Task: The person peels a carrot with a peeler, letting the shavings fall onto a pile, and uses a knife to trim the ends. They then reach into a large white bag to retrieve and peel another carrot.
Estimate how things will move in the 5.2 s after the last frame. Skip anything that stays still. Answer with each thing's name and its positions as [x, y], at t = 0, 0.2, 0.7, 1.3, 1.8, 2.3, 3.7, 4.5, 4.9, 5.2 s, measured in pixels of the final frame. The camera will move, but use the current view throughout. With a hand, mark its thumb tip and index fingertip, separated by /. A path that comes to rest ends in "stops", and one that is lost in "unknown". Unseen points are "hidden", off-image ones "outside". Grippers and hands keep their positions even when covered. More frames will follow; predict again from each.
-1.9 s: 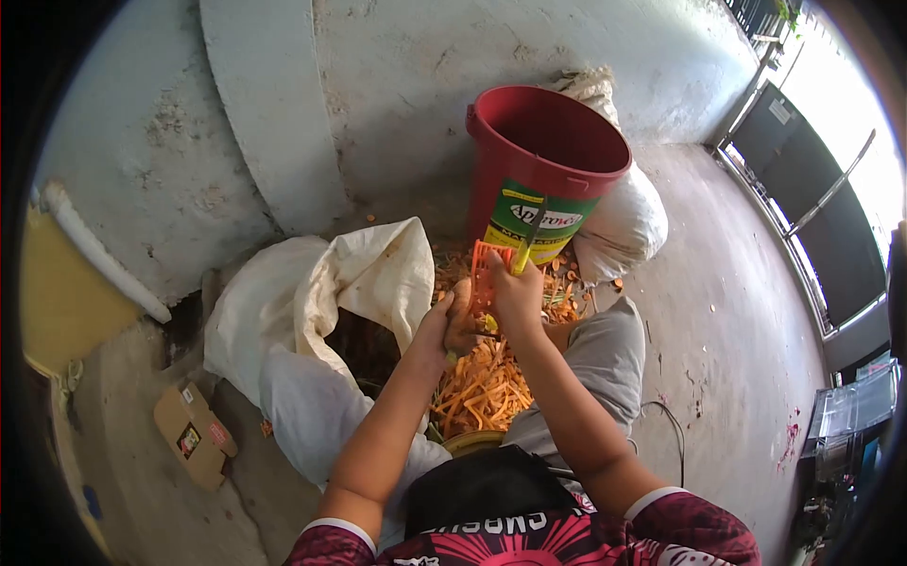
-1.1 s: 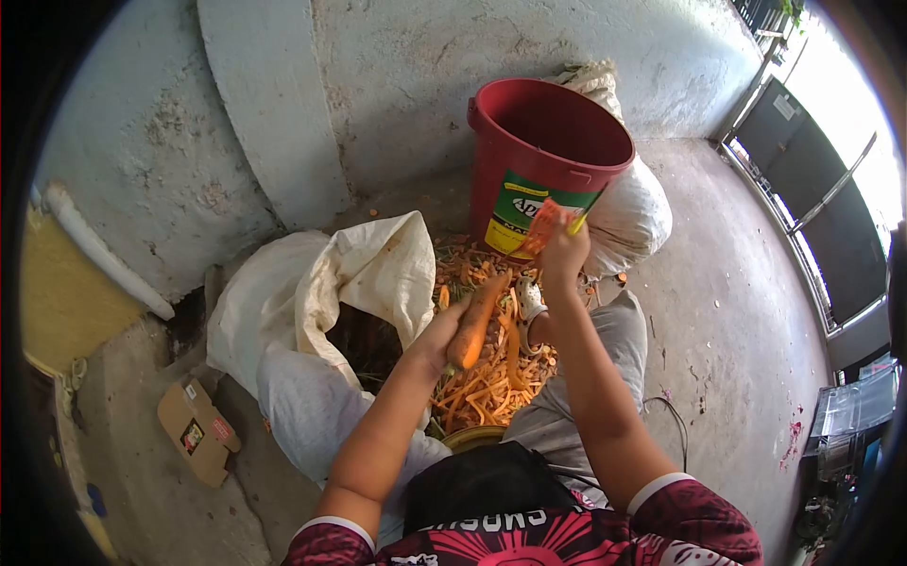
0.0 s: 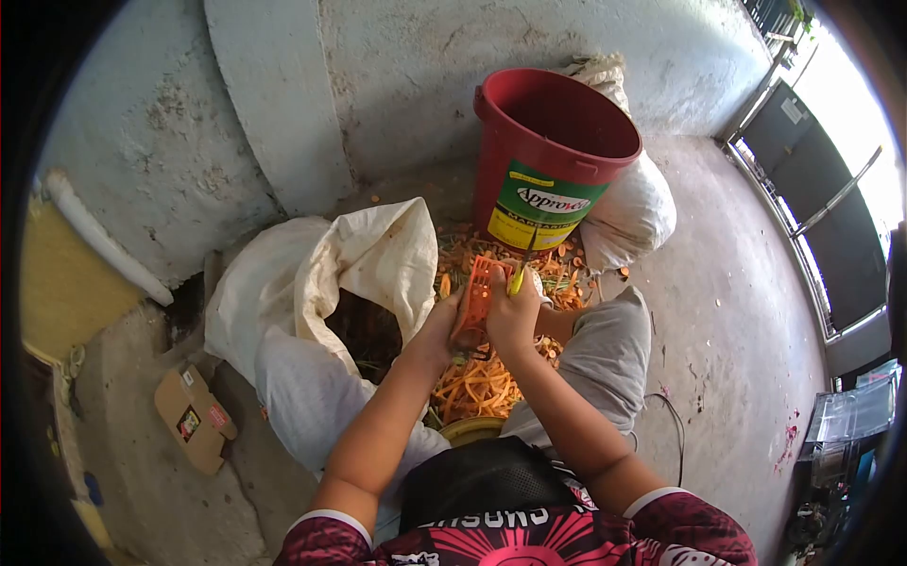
long carrot: [466, 325] [481, 331] [467, 325] [465, 289] [483, 328] [483, 337] [499, 324] [475, 324] [496, 319] [471, 318]
orange plastic peeler: [478, 297] [511, 262] [481, 287] [490, 296] [526, 236] [534, 239] [568, 220] [477, 291] [570, 220] [487, 285]
yellow-handled knife: [519, 275] [546, 243] [524, 258] [544, 289] [575, 216] [587, 225] [601, 201] [508, 264] [603, 203] [532, 255]
left hand: [461, 281]/[488, 293] [475, 293]/[498, 311] [467, 280]/[492, 296] [462, 267]/[488, 273] [488, 286]/[506, 323] [488, 301]/[502, 341] [495, 295]/[510, 316] [479, 289]/[496, 293] [493, 296]/[514, 313] [478, 280]/[498, 291]
right hand: [497, 268]/[497, 270] [530, 236]/[536, 236] [501, 251]/[501, 252] [509, 267]/[507, 262] [554, 207]/[546, 211] [565, 216]/[552, 219] [587, 201]/[588, 205] [495, 263]/[499, 262] [587, 201]/[586, 205] [507, 253]/[506, 256]

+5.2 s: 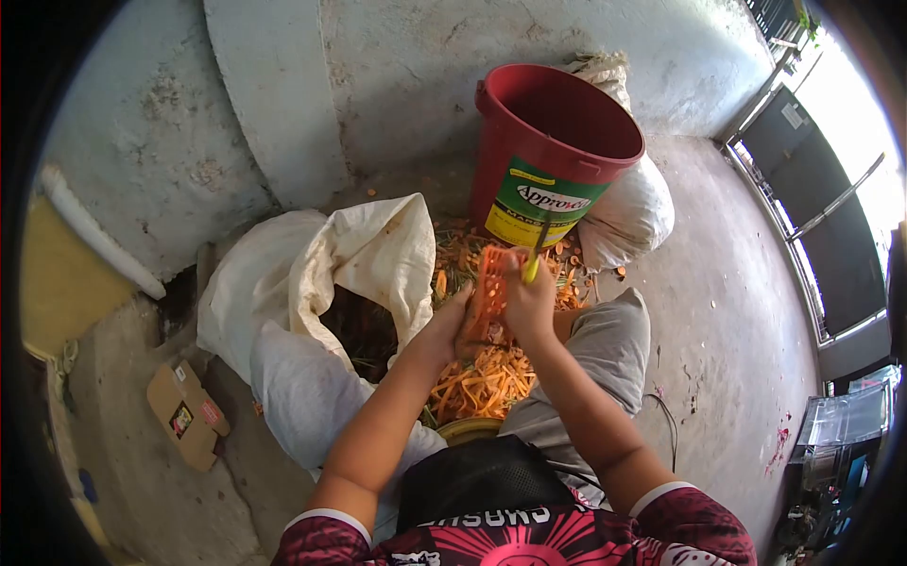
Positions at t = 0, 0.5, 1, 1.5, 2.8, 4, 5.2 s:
long carrot: [471, 320] [493, 327] [475, 303] [491, 325] [483, 317] [502, 321] [494, 345]
orange plastic peeler: [489, 287] [546, 231] [501, 289] [553, 226] [587, 213] [585, 210] [598, 244]
yellow-handled knife: [536, 258] [575, 208] [545, 264] [585, 207] [624, 209] [619, 203] [628, 243]
left hand: [479, 282]/[499, 293] [494, 303]/[520, 322] [475, 284]/[495, 299] [489, 299]/[506, 324] [480, 287]/[501, 309] [495, 299]/[519, 307] [509, 365]/[521, 339]
right hand: [510, 256]/[508, 258] [564, 210]/[570, 214] [518, 261]/[513, 266] [572, 206]/[575, 208] [604, 202]/[603, 202] [604, 197]/[607, 195] [611, 233]/[611, 233]

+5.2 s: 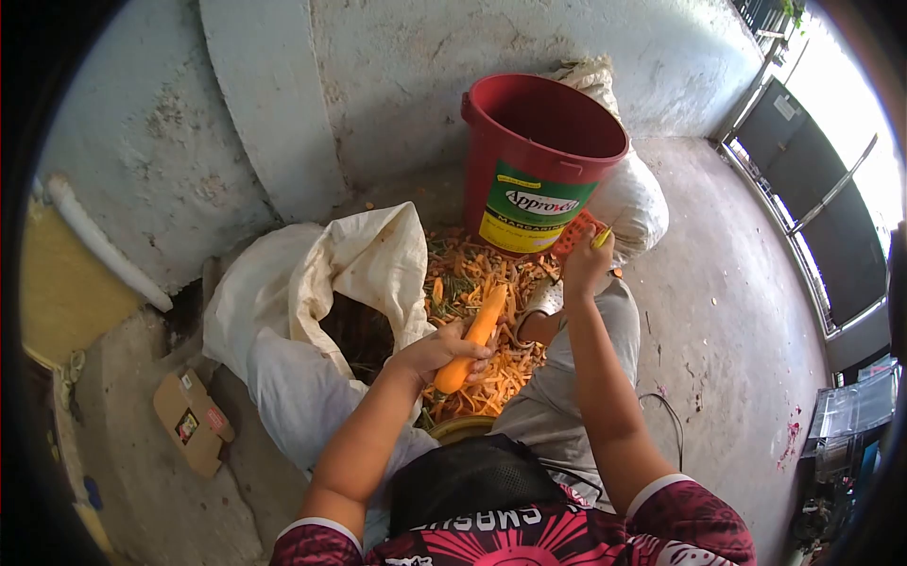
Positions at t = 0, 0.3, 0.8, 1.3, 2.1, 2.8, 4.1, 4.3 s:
long carrot: [475, 334] [457, 304] [461, 304] [469, 318] [454, 301] [463, 301] [461, 302] [466, 311]
orange plastic peeler: [575, 236] [499, 343] [487, 339] [469, 360] [489, 332] [483, 343] [496, 320] [536, 283]
yellow-handled knife: [605, 233] [506, 316] [493, 307] [498, 306] [507, 303] [495, 311] [515, 296] [572, 279]
left hand: [488, 351]/[502, 329] [462, 320]/[454, 303] [473, 317]/[464, 305] [485, 326]/[486, 310] [448, 319]/[437, 302] [455, 323]/[443, 305] [461, 322]/[443, 308] [467, 330]/[447, 320]
right hand: [587, 225]/[588, 225] [500, 320]/[502, 313] [487, 315]/[491, 315] [462, 333]/[454, 335] [491, 307]/[488, 305] [485, 313]/[488, 315] [504, 307]/[508, 305] [550, 274]/[552, 276]

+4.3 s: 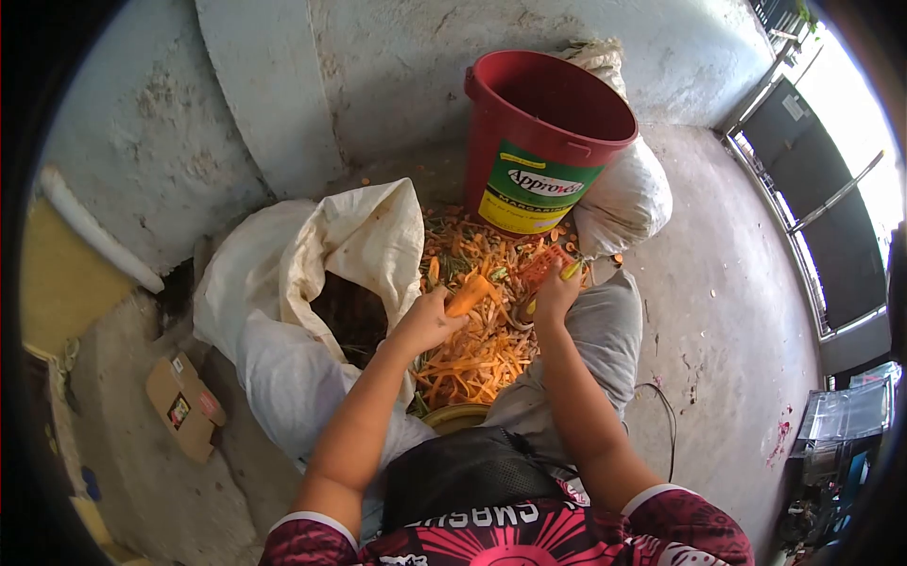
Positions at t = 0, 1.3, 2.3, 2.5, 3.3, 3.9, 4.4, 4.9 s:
short carrot: hidden hidden hidden hidden hidden [376, 284] [446, 290] [455, 283]
orange plastic peeler: [539, 269] [507, 284] [479, 252] [469, 245] [471, 230] [485, 246] [482, 319] [500, 329]
yellow-handled knife: [577, 266] [502, 240] [461, 233] [459, 225] [467, 217] [472, 223] [469, 287] [487, 294]
left hand: [465, 318]/[444, 306] [438, 328]/[429, 316] [366, 315]/[366, 321] [363, 312]/[358, 311] [371, 292]/[364, 293] [387, 282]/[379, 270] [455, 306]/[443, 288] [472, 292]/[461, 275]
right hand: [555, 260]/[556, 262] [491, 261]/[483, 267] [465, 240]/[467, 238] [463, 231]/[462, 230] [473, 221]/[463, 216] [471, 231]/[472, 233] [466, 296]/[470, 293] [486, 306]/[497, 310]

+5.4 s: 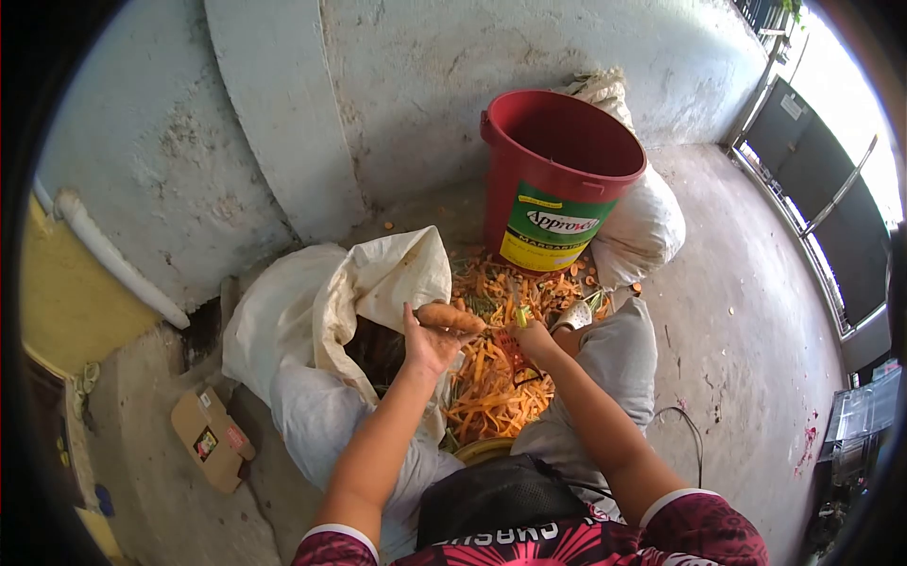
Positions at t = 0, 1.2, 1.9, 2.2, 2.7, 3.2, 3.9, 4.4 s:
short carrot: [451, 318] [473, 327] [471, 326] [471, 338] [489, 337] [476, 337] [486, 333] [470, 345]
orange plastic peeler: [516, 354] [520, 354] [516, 297] [487, 296] [519, 275] [499, 291] [559, 256] [477, 305]
yellow-handled knife: [520, 316] [516, 319] [555, 275] [522, 273] [548, 261] [541, 271] [586, 246] [506, 291]
left hand: [408, 304]/[447, 299] [467, 315]/[477, 314] [458, 310]/[481, 317] [464, 313]/[485, 317] [471, 317]/[492, 325] [468, 316]/[491, 322] [477, 315]/[497, 328] [463, 309]/[486, 316]
right hand: [509, 327]/[510, 335] [505, 330]/[506, 335] [524, 276]/[521, 279] [498, 273]/[501, 273] [536, 254]/[542, 254] [517, 269]/[515, 271] [574, 242]/[577, 245] [492, 280]/[497, 278]

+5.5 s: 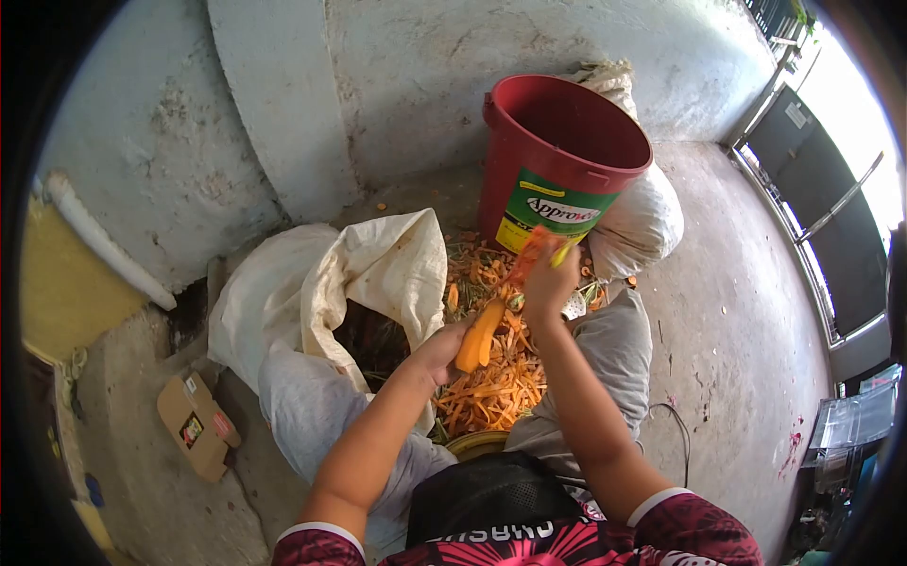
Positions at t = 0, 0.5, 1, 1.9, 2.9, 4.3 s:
short carrot: [479, 335] [466, 337] [474, 332] [468, 333] [462, 324] [460, 319]
orange plastic peeler: [530, 258] [476, 298] [547, 242] [538, 252] [507, 273] [483, 290]
yellow-handled knife: [564, 249] [517, 283] [582, 233] [578, 244] [557, 260] [528, 275]
left hand: [472, 309]/[491, 323] [463, 295]/[486, 306] [468, 302]/[489, 314] [467, 299]/[486, 315] [454, 297]/[479, 312] [456, 288]/[485, 300]
right hand: [550, 241]/[553, 239] [494, 274]/[499, 268] [566, 226]/[569, 226] [561, 235]/[560, 237] [532, 250]/[529, 251] [496, 271]/[500, 266]

